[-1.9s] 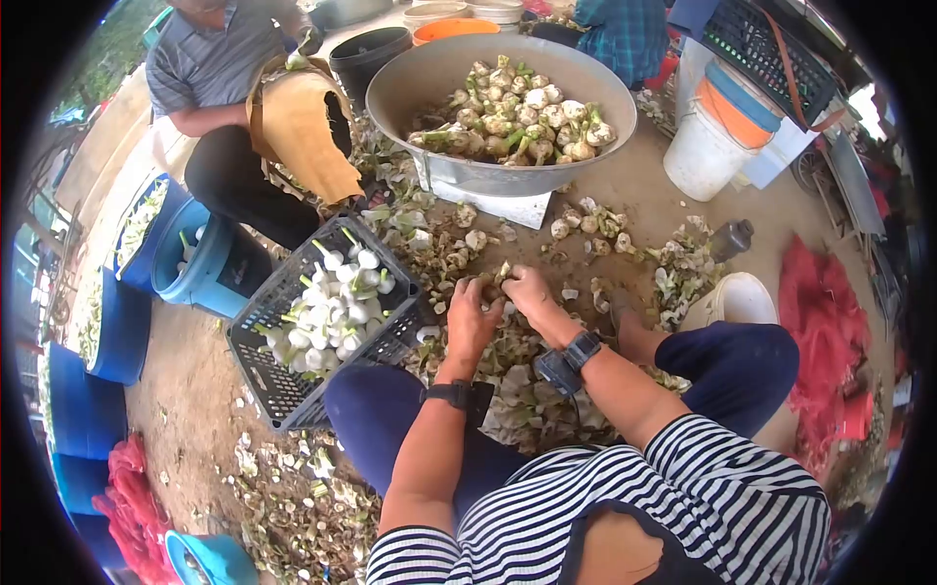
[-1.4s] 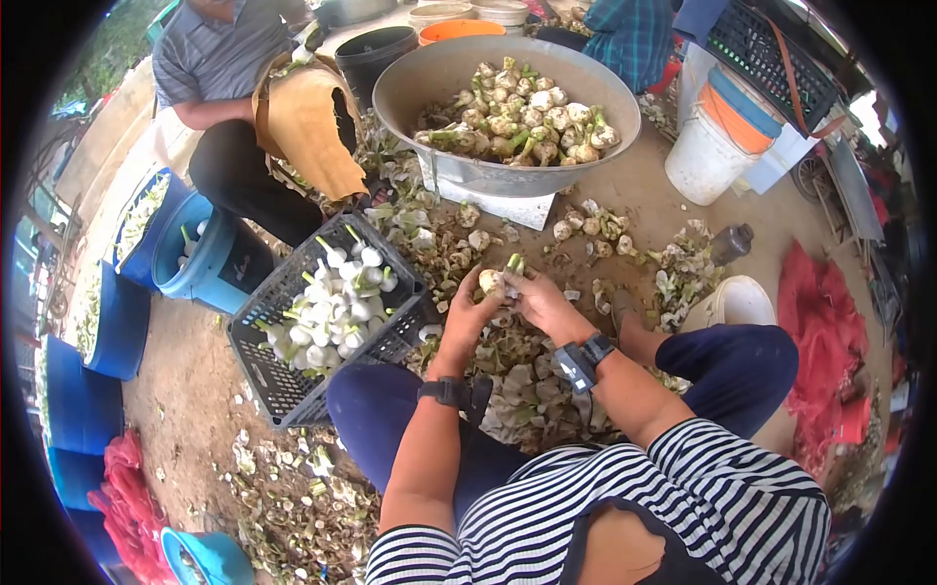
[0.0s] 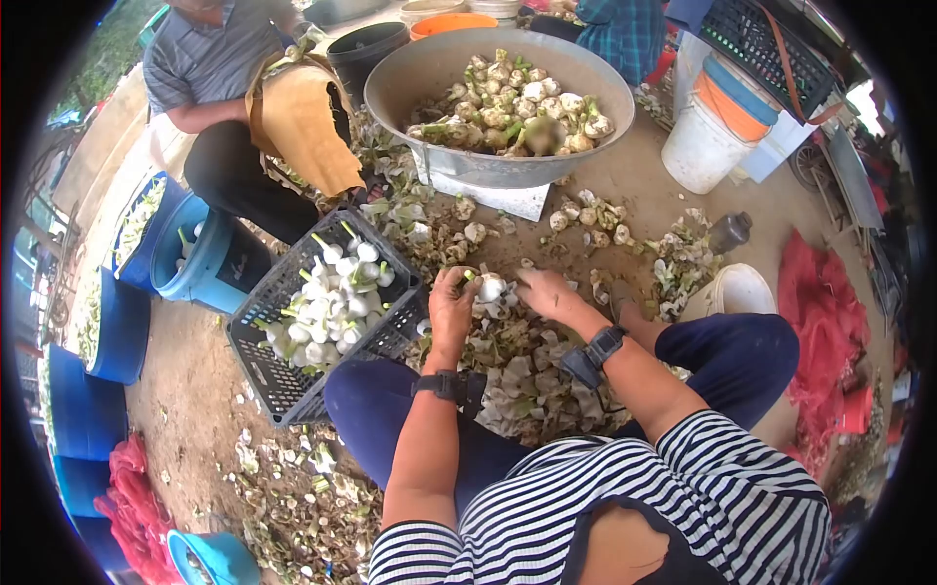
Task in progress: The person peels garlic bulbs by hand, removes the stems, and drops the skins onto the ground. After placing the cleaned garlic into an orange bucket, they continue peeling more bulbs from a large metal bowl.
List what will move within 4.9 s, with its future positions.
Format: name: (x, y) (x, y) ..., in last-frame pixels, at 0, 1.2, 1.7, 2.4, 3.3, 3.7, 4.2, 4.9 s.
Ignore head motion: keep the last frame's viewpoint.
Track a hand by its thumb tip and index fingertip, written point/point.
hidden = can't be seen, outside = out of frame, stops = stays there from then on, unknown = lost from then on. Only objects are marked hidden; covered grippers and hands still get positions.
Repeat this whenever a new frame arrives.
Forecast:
garlic bulb with curved stem: hidden hidden (456, 252) (470, 261) (477, 258) (474, 261) (452, 269) (477, 277)
left hand: (476, 279)/(472, 275) (370, 286)/(388, 266) (460, 257)/(468, 254) (478, 266)/(466, 261) (478, 267)/(465, 260) (478, 266)/(470, 255) (436, 267)/(450, 253) (459, 271)/(469, 258)
right hand: (516, 289)/(513, 279) (499, 275)/(493, 267) (457, 252)/(459, 240) (488, 257)/(487, 249) (497, 253)/(495, 247) (497, 252)/(495, 243) (521, 263)/(513, 252) (493, 258)/(492, 248)

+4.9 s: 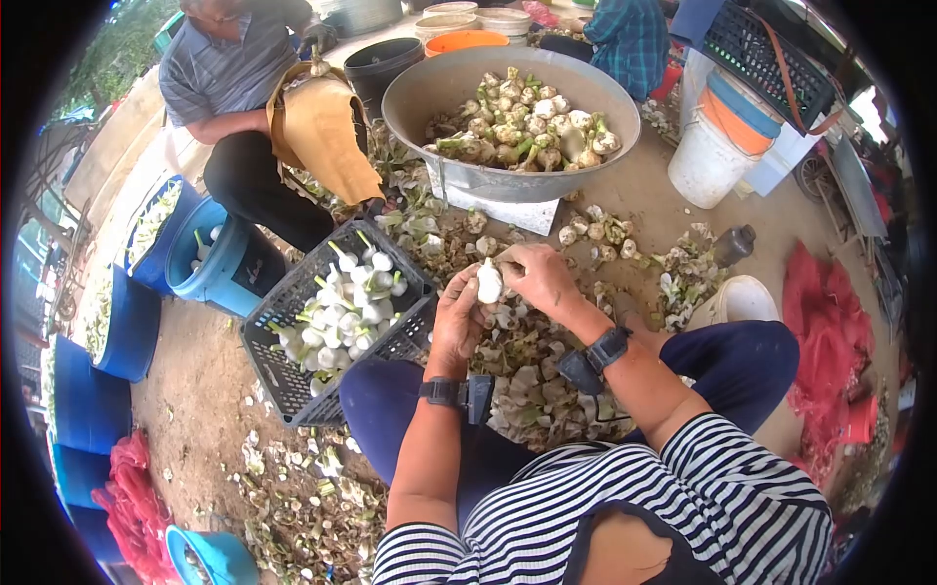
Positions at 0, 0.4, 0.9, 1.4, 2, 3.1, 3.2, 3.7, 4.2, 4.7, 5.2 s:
garlic bulb with curved stem: (489, 284) (492, 276) (486, 272) (495, 277) (477, 275) (489, 273) (485, 274) (467, 279) hidden hidden hidden
left hand: (472, 278)/(482, 267) (503, 285)/(492, 269) (488, 279)/(481, 260) (497, 280)/(493, 263) (484, 278)/(473, 266) (482, 275)/(485, 260) (468, 272)/(478, 261) (454, 276)/(466, 268) (587, 337)/(597, 295) (593, 281)/(595, 259) (588, 251)/(585, 235)
right hand: (504, 266)/(503, 257) (509, 263)/(509, 257) (526, 280)/(522, 272) (512, 272)/(511, 267) (500, 285)/(504, 280) (542, 268)/(545, 255) (536, 284)/(534, 260) (520, 287)/(518, 282) (543, 319)/(546, 304) (516, 256)/(516, 248) (512, 248)/(516, 242)

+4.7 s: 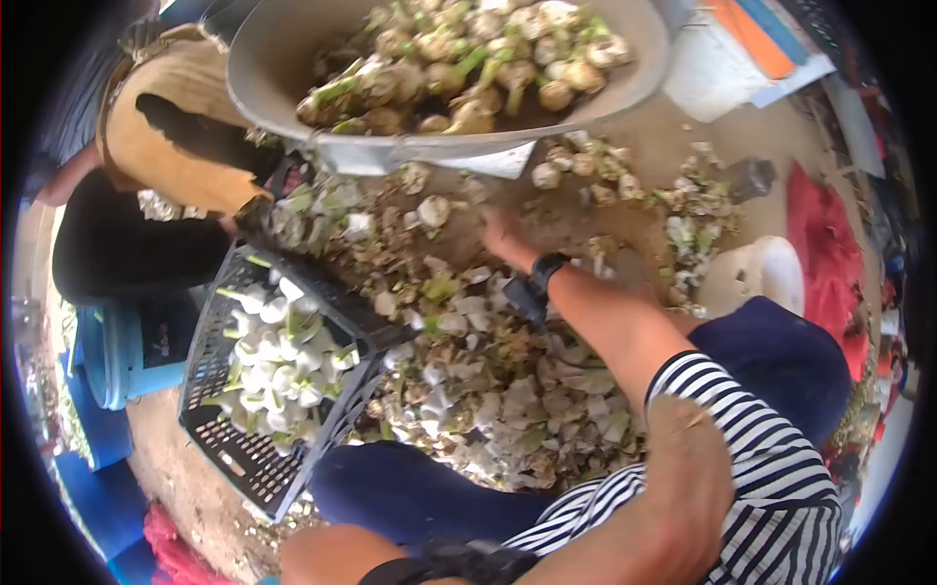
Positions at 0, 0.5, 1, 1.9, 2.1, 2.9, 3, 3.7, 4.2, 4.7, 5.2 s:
garlic bulb: (433, 212) (433, 212) (492, 307) (469, 431) (504, 429) (497, 444) (504, 457) (490, 502) (425, 477) (511, 517) (523, 523)
left hand: (677, 483)/(687, 429) (678, 415)/(671, 361) (484, 348)/(425, 291) (427, 426)/(464, 387) (525, 461)/(475, 410) (535, 498)/(492, 426) (554, 555)/(522, 464) (521, 503)/(512, 509) (412, 503)/(406, 484) (492, 547)/(530, 546) (510, 546)/(539, 542)
right hand: (480, 225)/(477, 210) (473, 215)/(476, 204) (494, 271)/(494, 252) (535, 412)/(500, 376) (519, 396)/(493, 370) (539, 396)/(527, 358) (537, 363)/(532, 323) (551, 478)/(538, 466) (698, 558)/(666, 571) (555, 493)/(547, 467) (576, 496)/(562, 471)

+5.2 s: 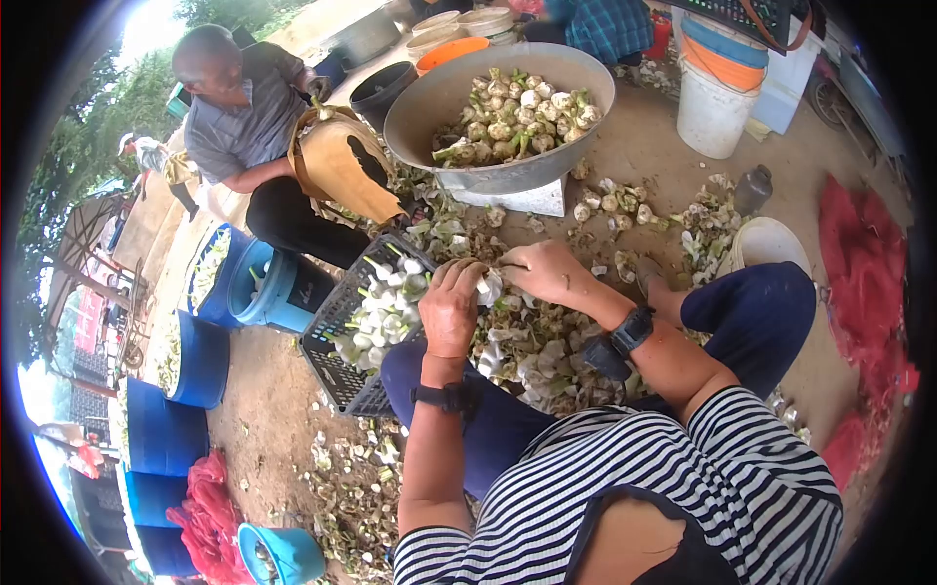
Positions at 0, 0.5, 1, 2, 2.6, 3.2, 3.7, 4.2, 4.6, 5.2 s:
garlic bulb: (485, 284) (491, 291) (372, 276) hidden hidden hidden hidden hidden hidden hidden
garlic bulb with thick green stem: hidden hidden hidden hidden hidden (587, 241) (515, 263) (497, 260) (492, 265) (474, 271)
left hand: (474, 285)/(482, 268) (481, 280)/(484, 271) (392, 287)/(400, 273) (467, 267)/(478, 262) (499, 250)/(509, 250) (514, 258)/(517, 259) (519, 274)/(505, 256) (483, 261)/(490, 251) (475, 260)/(481, 264) (452, 270)/(461, 267)
right hand: (509, 271)/(506, 263) (510, 273)/(509, 267) (523, 253)/(503, 233) (414, 136)/(416, 140) (661, 242)/(663, 241) (597, 232)/(599, 234) (529, 258)/(522, 254) (516, 250)/(511, 251) (507, 260)/(502, 259) (521, 232)/(512, 220)

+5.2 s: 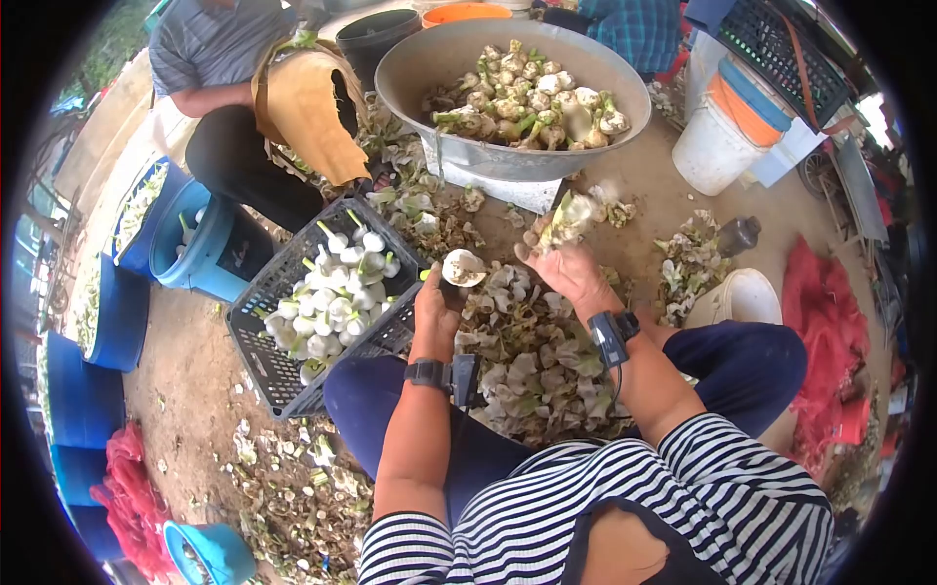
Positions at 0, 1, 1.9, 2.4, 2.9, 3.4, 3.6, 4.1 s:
garlic bulb with short stem: hidden (555, 271) (519, 284) (486, 272) (491, 265) (497, 277) (498, 281) (486, 274)
left hand: (436, 262)/(446, 259) (404, 254)/(431, 243) (520, 296)/(508, 266) (471, 259)/(483, 253) (475, 256)/(494, 260) (474, 256)/(491, 271) (473, 252)/(500, 260) (458, 243)/(489, 231)
right hand: (552, 241)/(543, 223) (569, 276)/(567, 268) (516, 270)/(511, 267) (524, 261)/(519, 253) (510, 271)/(507, 261) (510, 259)/(512, 250) (528, 267)/(525, 262) (515, 281)/(513, 274)

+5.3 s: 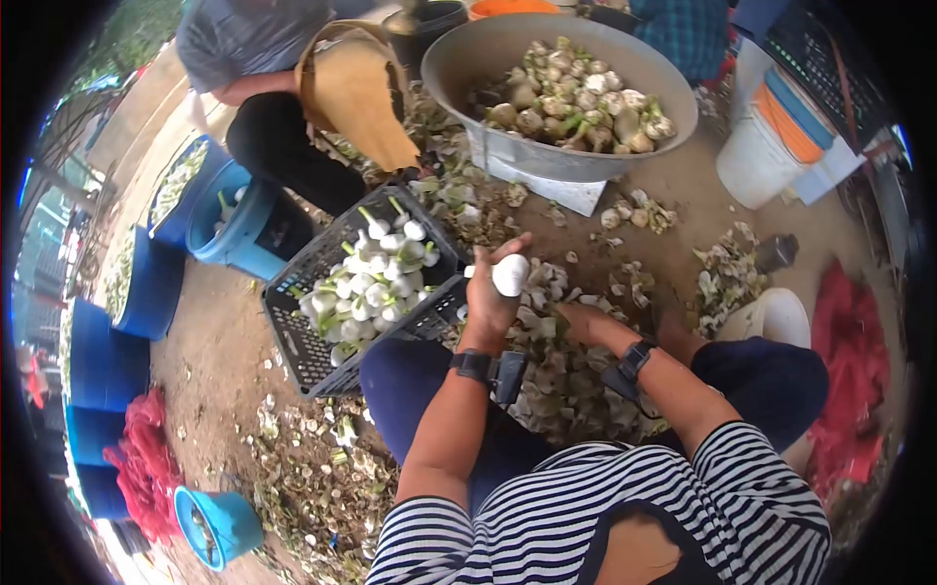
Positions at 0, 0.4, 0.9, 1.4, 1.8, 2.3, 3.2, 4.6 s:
garlic bulb with short stem: (509, 275) (427, 253) hidden hidden hidden hidden hidden hidden
garlic bulb: (611, 218) (611, 218) (611, 218) (573, 243) (549, 260) (551, 263) (544, 277) (506, 263)
left hand: (473, 246)/(517, 243) (383, 266)/(422, 227) (595, 266)/(595, 270) (561, 270)/(551, 257) (560, 278)/(552, 253) (528, 249)/(539, 245) (531, 254)/(548, 252) (480, 248)/(496, 248)
right hand: (562, 328)/(562, 316) (548, 265)/(549, 254) (610, 234)/(617, 234) (582, 236)/(593, 225) (554, 259)/(558, 236) (574, 256)/(562, 237) (571, 246)/(564, 250) (533, 285)/(541, 274)

